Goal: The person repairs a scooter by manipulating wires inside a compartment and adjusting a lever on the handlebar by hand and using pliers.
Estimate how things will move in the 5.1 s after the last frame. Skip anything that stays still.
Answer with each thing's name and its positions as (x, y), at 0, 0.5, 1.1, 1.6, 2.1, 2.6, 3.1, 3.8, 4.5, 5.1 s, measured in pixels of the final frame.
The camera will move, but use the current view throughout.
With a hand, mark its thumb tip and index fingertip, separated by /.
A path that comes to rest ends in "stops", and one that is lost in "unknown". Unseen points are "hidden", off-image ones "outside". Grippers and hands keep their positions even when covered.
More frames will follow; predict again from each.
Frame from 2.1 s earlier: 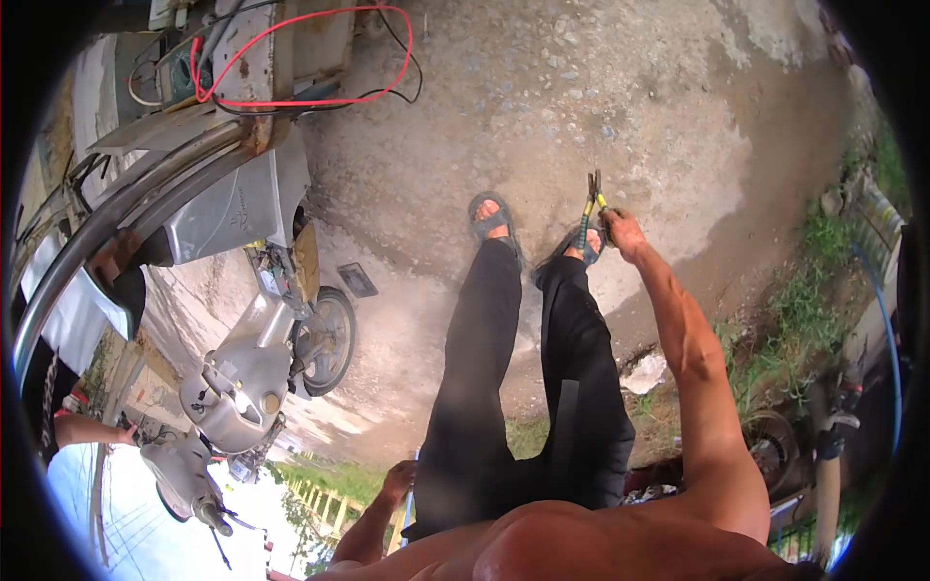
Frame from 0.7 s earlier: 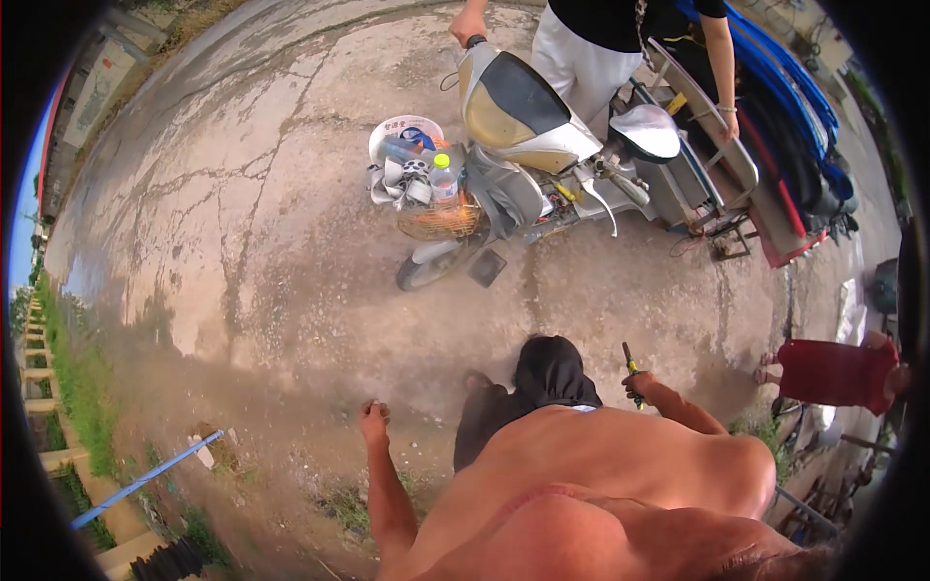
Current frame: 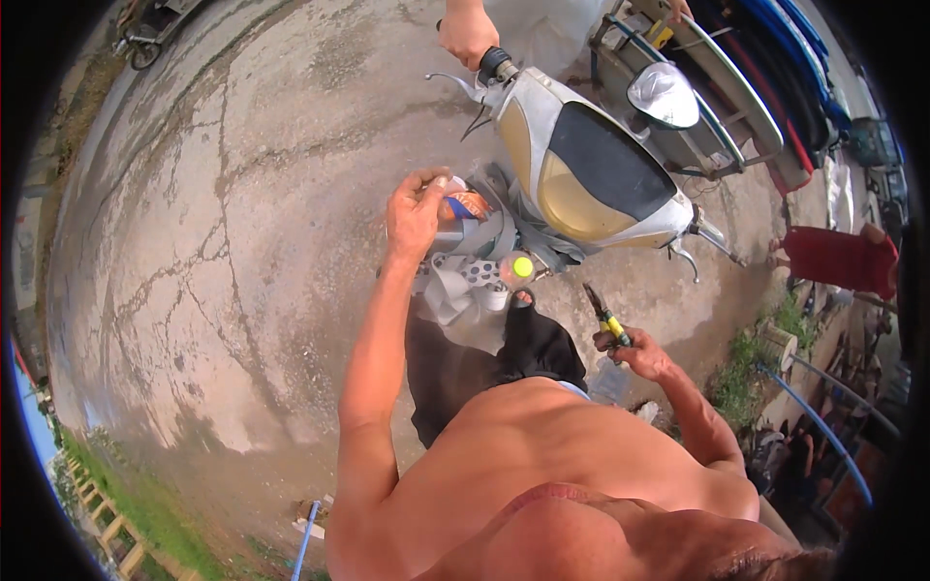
pliers with yellow-green handles: (610, 322) (507, 273) (514, 201) (503, 204) (499, 197) (503, 194) (515, 183) (522, 181) (457, 315) (402, 458)
thin black scooter wire: (475, 125) (487, 125) (489, 131) (485, 129) (482, 126) (478, 123) (478, 116) (476, 110) (482, 131) (489, 154)
left hand: (439, 180)/(445, 172) (486, 134)/(492, 135) (489, 148)/(494, 146) (492, 117)/(502, 116) (460, 113)/(465, 101) (475, 140)/(486, 139) (472, 146)/(470, 146) (470, 141)/(473, 139) (364, 157)/(368, 152) (364, 191)/(367, 192)
right hand: (615, 354)/(601, 346) (474, 297)/(476, 282) (480, 199)/(495, 196) (474, 199)/(488, 201) (472, 195)/(492, 201) (473, 186)/(498, 195) (484, 169)/(511, 188) (491, 165)/(504, 199) (439, 324)/(435, 322) (395, 455)/(387, 454)

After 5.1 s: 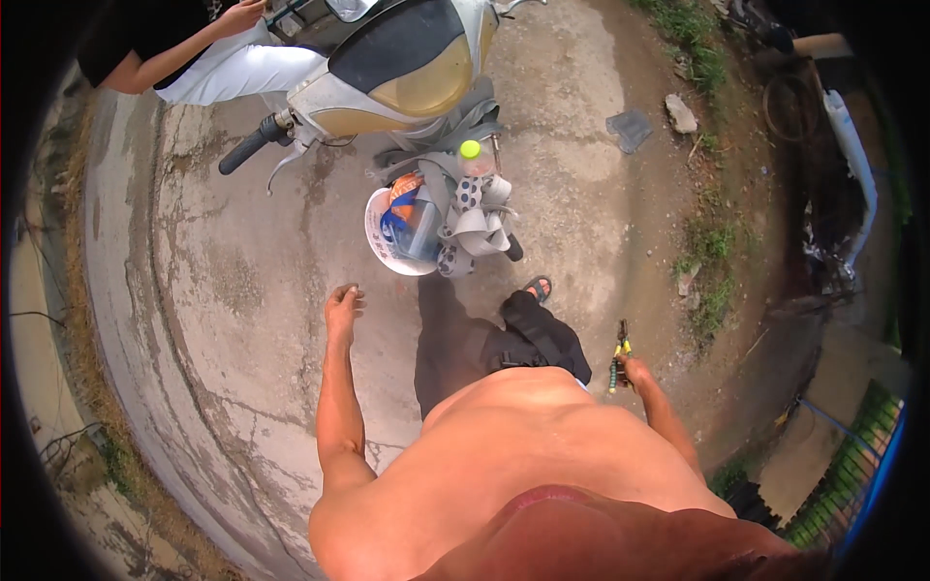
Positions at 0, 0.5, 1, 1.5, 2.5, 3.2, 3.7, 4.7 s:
pliers with yellow-green handles: (622, 350) (641, 311) (613, 126) (613, 126) hidden hidden hidden hidden
left hand: (354, 289)/(356, 287) (464, 318)/(463, 315) (495, 288)/(494, 290) (544, 133)/(539, 142) outside outside unknown
right hand: (617, 356)/(614, 364) (639, 320)/(641, 328) (679, 182)/(675, 188) (698, 197)/(697, 201) outside outside outside unknown

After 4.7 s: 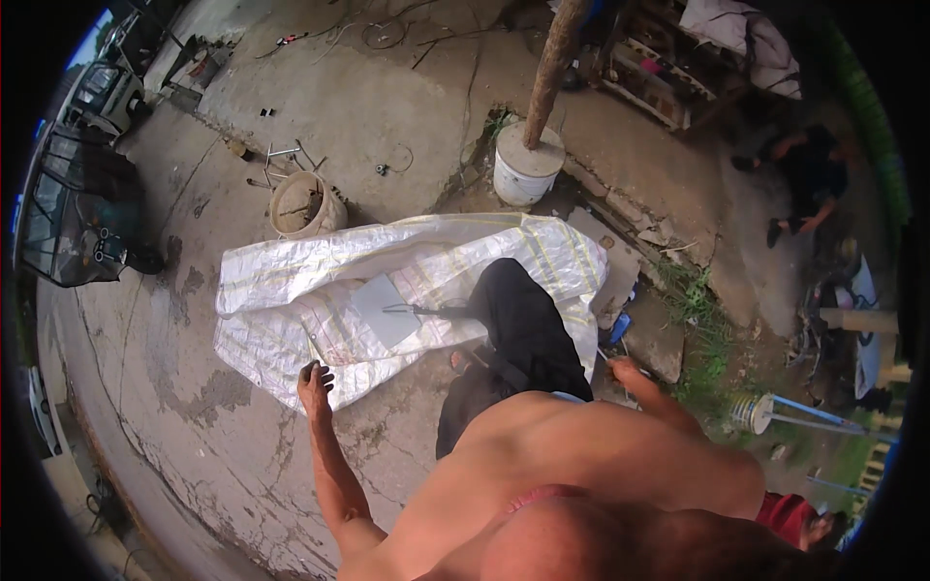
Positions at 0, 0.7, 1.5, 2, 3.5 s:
left hand: (315, 366)/(317, 363) (335, 171)/(333, 180) outside outside outside
right hand: (606, 360)/(605, 366) (500, 75)/(500, 81) (502, 13)/(503, 10) outside outside

